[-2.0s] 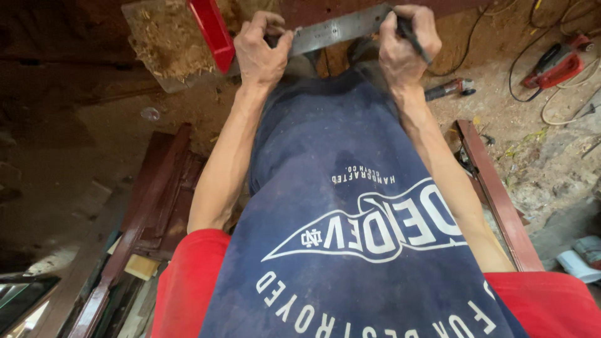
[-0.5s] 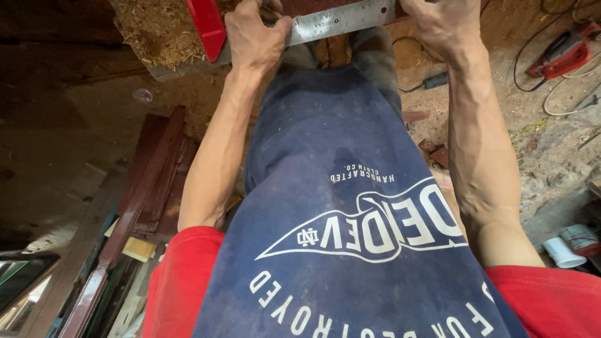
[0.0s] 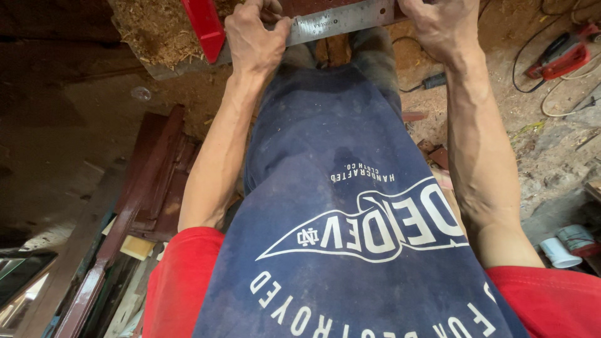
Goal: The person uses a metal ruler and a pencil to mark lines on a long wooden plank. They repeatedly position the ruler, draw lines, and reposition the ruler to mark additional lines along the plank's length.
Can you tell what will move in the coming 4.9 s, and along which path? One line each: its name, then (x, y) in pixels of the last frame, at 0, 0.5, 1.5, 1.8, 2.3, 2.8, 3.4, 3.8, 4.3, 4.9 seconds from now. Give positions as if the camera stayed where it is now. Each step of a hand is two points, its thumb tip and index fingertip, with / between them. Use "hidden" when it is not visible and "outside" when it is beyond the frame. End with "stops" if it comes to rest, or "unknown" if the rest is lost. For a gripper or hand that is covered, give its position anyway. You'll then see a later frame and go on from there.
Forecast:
metal try square with red handle: (305, 28) (304, 28) (260, 34) (194, 60) (187, 72) outside outside outside outside outside
dark pencil: hidden hidden outside outside (293, 75) outside outside outside outside outside
black and yellow tape measure: hidden hidden outside (193, 25) (179, 35) hidden hidden hidden hidden hidden
left hand: (284, 16)/(276, 12) (284, 18)/(276, 12) (236, 51)/(230, 63) (196, 90)/(195, 101) (198, 89)/(194, 88) outside outside outside outside outside
right hand: outside/(415, 3) outside outside (217, 32)/outside (281, 82)/(248, 58) outside outside outside outside outside

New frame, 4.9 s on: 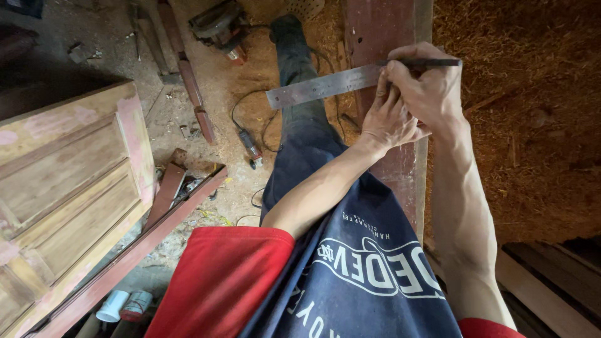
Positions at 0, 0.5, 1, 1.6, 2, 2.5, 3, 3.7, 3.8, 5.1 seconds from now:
dark pencil: (421, 63) (412, 60) (466, 47) (444, 54) (467, 39) (503, 38) (493, 53) (448, 30) (464, 27) (416, 46)
left hand: (429, 131)/(419, 82) (426, 133)/(423, 87) (442, 122)/(425, 72) (436, 127)/(423, 80) (440, 120)/(423, 74) (445, 119)/(430, 66) (444, 115)/(426, 66) (442, 117)/(430, 71) (444, 112)/(430, 66) (427, 123)/(424, 82)
right hand: (396, 63)/(396, 54) (388, 59)/(390, 53) (447, 44)/(444, 45) (415, 54)/(415, 52) (442, 42)/(437, 41) (474, 42)/(467, 41) (464, 46)/(466, 43) (431, 23)/(435, 31) (449, 26)/(445, 37) (383, 48)/(385, 45)

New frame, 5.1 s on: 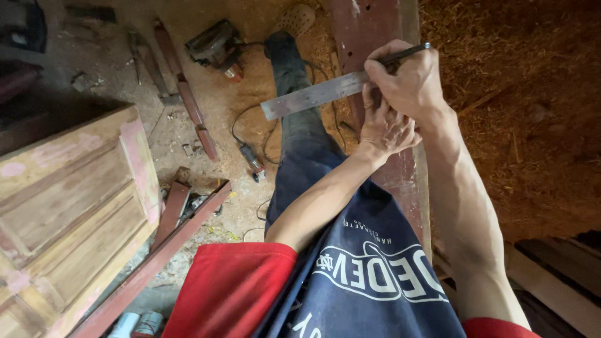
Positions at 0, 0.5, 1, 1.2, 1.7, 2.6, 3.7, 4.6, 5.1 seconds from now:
metal try square with red handle: (346, 85) (348, 84) (344, 84) (345, 85) (350, 82) (441, 111) (417, 225) (470, 209) (389, 127)
dark pencil: (402, 54) (468, 31) (390, 54) (395, 56) (473, 41) (456, 178) (397, 248) (384, 250) (317, 255)
left hand: (422, 126)/(415, 87) (438, 117)/(419, 71) (420, 128)/(412, 92) (418, 127)/(414, 92) (435, 116)/(414, 70) (387, 144)/(388, 141) (401, 140)/(404, 136) (447, 201)/(482, 210) (439, 92)/(442, 93)
right hand: (370, 59)/(372, 55) (452, 34)/(445, 34) (360, 62)/(364, 58) (367, 67)/(368, 61) (457, 37)/(451, 35) (427, 158)/(434, 175) (396, 222)/(387, 233) (391, 213)/(377, 233) (331, 232)/(320, 239)

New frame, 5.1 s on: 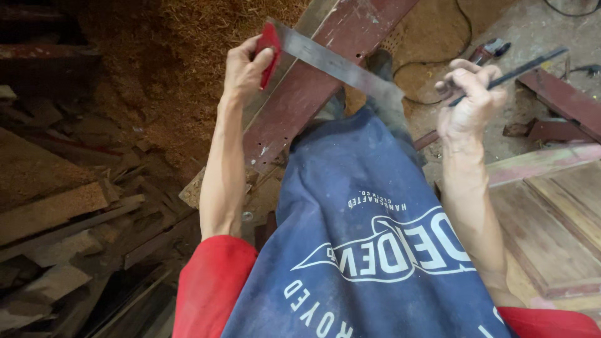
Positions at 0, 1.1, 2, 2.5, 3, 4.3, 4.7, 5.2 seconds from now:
metal try square with red handle: (321, 58) (332, 69) (329, 60) (322, 54) (333, 60) (346, 50) (338, 42) (348, 53)
dark pencil: (509, 76) (438, 68) (379, 72) (351, 58) (382, 81) (432, 72) (373, 30) (440, 70)
left hand: (269, 51)/(269, 35) (293, 56)/(289, 37) (293, 52)/(288, 35) (296, 51)/(288, 33) (296, 52)/(289, 33) (305, 35)/(301, 17) (306, 37)/(301, 19) (306, 41)/(301, 23)
right hand: (464, 69)/(479, 81) (438, 58)/(418, 59) (363, 68)/(363, 61) (334, 50)/(335, 43) (367, 72)/(365, 68) (417, 60)/(416, 59) (356, 22)/(357, 17) (424, 67)/(422, 67)

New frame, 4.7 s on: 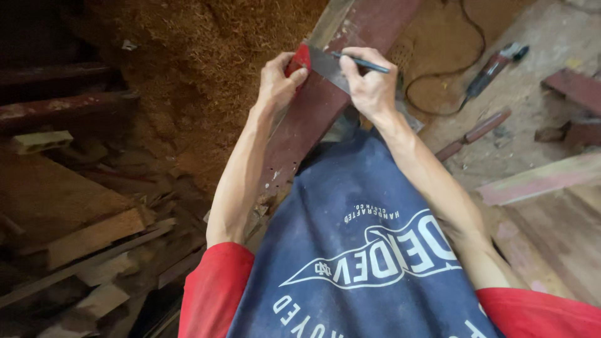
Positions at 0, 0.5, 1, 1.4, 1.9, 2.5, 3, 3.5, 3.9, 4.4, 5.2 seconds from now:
metal try square with red handle: (335, 73) (345, 82) (340, 109) (383, 78) (565, 1) outside outside outside outside outside outside
dark pencil: (362, 63) (432, 91) (401, 69) (426, 28) outside outside outside outside outside outside outside
left hand: (304, 72)/(299, 57) (305, 76)/(300, 60) (300, 124)/(294, 113) (353, 90)/(347, 80) outside outside outside outside outside outside outside
right hand: (345, 58)/(346, 53) (416, 89)/(416, 89) (389, 57)/(385, 81) (412, 42)/(416, 34) outside outside outside outside outside outside outside

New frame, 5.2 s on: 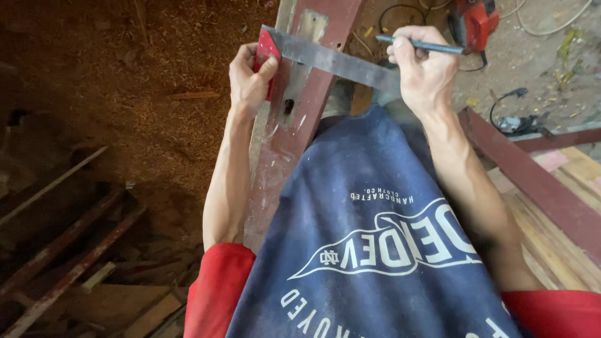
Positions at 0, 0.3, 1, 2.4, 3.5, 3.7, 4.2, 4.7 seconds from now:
metal try square with red handle: (321, 58) (325, 43) (325, 42) (314, 31) (464, 43) (517, 18) outside outside
dark pencil: (421, 45) (428, 52) (410, 55) (342, 14) (546, 2) outside outside outside
left hand: (275, 57)/(268, 47) (275, 44)/(269, 34) (276, 44)/(267, 34) (281, 42)/(266, 31) (433, 66)/(417, 59) (472, 36)/(454, 28) outside unknown
right hand: (399, 39)/(400, 36) (410, 45)/(410, 41) (390, 47)/(392, 43) (319, 18)/(321, 17) (523, 32)/(524, 24) (579, 12)/outside outside outside

